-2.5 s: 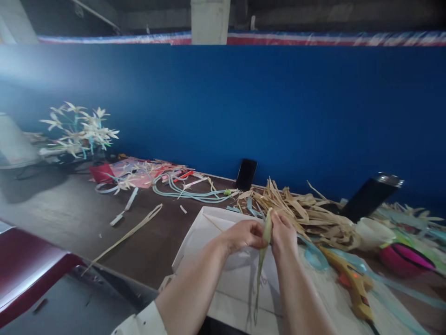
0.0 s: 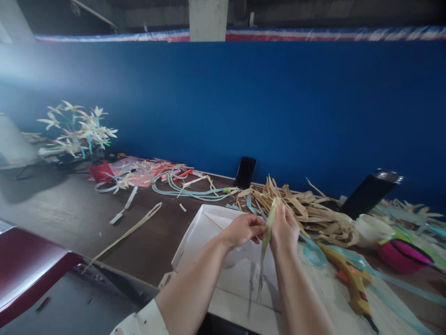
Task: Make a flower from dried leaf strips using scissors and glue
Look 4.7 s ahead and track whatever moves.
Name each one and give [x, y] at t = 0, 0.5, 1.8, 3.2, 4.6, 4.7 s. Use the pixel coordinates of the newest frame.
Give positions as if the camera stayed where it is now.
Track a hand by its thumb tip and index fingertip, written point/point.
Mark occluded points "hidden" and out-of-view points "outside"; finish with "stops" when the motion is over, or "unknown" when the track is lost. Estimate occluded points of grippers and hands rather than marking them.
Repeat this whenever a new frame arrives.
wide pale green dried leaf: [269, 228] [267, 213] [259, 202] [260, 196] [191, 170] [206, 174]
left hand: [270, 229]/[264, 232] [266, 231]/[259, 231] [257, 212]/[252, 215] [250, 214]/[250, 216] [202, 184]/[204, 183] [213, 187]/[213, 186]
right hand: [280, 205]/[271, 211] [275, 202]/[269, 212] [261, 209]/[262, 211] [255, 213]/[254, 215] [279, 210]/[280, 215] [275, 209]/[278, 213]

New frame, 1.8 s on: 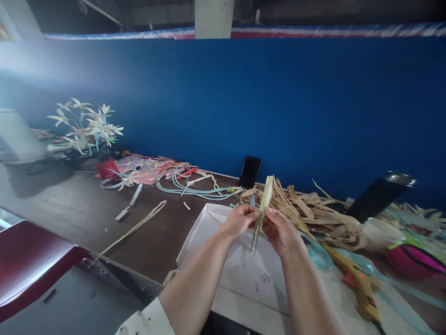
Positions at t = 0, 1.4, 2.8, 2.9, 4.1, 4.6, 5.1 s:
wide pale green dried leaf: [265, 202] [267, 196] [197, 168] [211, 172] [194, 193] [201, 198] [201, 198]
thin dried leaf strip: hidden hidden hidden [291, 207] [277, 203] [275, 202] [271, 203]
left hand: [262, 212]/[258, 215] [256, 214]/[255, 216] [208, 182]/[209, 182] [218, 186]/[218, 185] [213, 191]/[203, 185] [256, 212]/[254, 218] [259, 217]/[256, 221]
right hand: [267, 210]/[268, 211] [260, 213]/[259, 215] [285, 211]/[286, 216] [281, 210]/[284, 214] [266, 211]/[267, 214] [264, 210]/[264, 212] [261, 212]/[260, 214]

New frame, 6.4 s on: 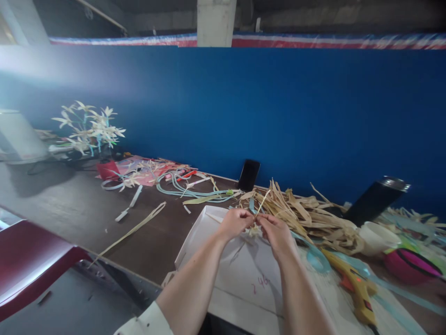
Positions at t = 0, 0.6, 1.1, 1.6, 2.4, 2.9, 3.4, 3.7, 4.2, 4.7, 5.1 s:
thin dried leaf strip: [260, 207] [262, 207] [266, 208] [274, 213] [268, 213] [286, 208] [287, 208] [279, 210] [263, 212] [266, 214] [267, 214]
left hand: [252, 219]/[255, 223] [254, 220]/[254, 223] [255, 225]/[256, 225] [257, 230]/[259, 230] [256, 212]/[251, 216] [219, 192]/[218, 193] [209, 187]/[203, 182] [249, 206]/[252, 202] [257, 218]/[256, 221] [257, 221]/[260, 221] [260, 231]/[262, 226]
right hand: [258, 217]/[255, 216] [258, 216]/[256, 216] [264, 213]/[262, 214] [272, 208]/[270, 209] [266, 210]/[265, 214] [289, 210]/[289, 214] [289, 210]/[289, 213] [274, 209]/[274, 213] [266, 209]/[261, 211] [268, 211]/[268, 212] [270, 209]/[272, 211]

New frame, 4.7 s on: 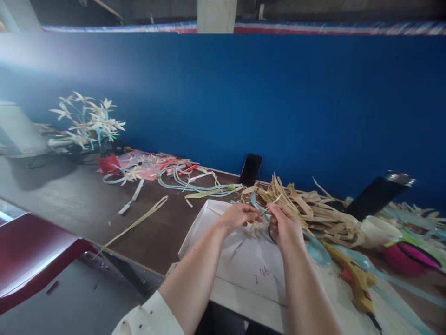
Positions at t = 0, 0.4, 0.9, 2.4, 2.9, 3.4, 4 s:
thin dried leaf strip: [268, 207] [270, 208] [266, 204] [266, 202] [270, 204] [258, 201] [252, 198]
left hand: [260, 215]/[262, 215] [262, 224]/[265, 219] [261, 220]/[263, 219] [257, 215]/[259, 219] [257, 216]/[257, 219] [255, 210]/[254, 214] [252, 205]/[252, 209]

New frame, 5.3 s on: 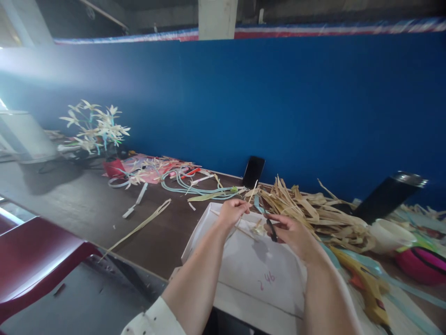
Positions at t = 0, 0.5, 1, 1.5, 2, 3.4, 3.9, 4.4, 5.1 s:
thin dried leaf strip: [251, 196] [250, 200] [255, 201] [240, 191] [235, 205] [245, 186] [248, 197] [247, 202] [246, 202]
black-handled scissors: [268, 223] [269, 222] [273, 220] [277, 217] [279, 213] [268, 220] stops
left hand: [250, 204]/[249, 207] [248, 205]/[248, 208] [254, 209]/[254, 211] [246, 204]/[247, 200] [245, 197]/[244, 196] [243, 199]/[244, 201] [245, 202]/[247, 204] stops
right hand: [267, 226]/[265, 215] [265, 225]/[264, 216] [266, 223]/[267, 213] [270, 216]/[270, 209] [273, 212]/[272, 207] [264, 222]/[261, 214] [264, 221]/[264, 214] stops

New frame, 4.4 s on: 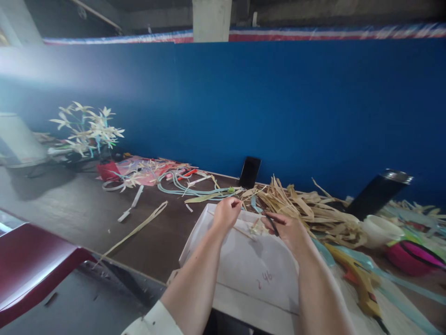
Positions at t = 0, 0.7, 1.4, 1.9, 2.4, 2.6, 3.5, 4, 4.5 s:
black-handled scissors: [268, 219] [267, 218] [273, 218] [280, 223] [280, 226] [282, 226] [283, 224] [280, 227] [277, 233]
right hand: [263, 221]/[263, 213] [262, 221]/[262, 213] [267, 218]/[268, 212] [277, 224]/[286, 220] [278, 230]/[283, 229] [283, 229]/[285, 227] [287, 226]/[287, 221] [281, 228]/[285, 224] [284, 224]/[286, 220]

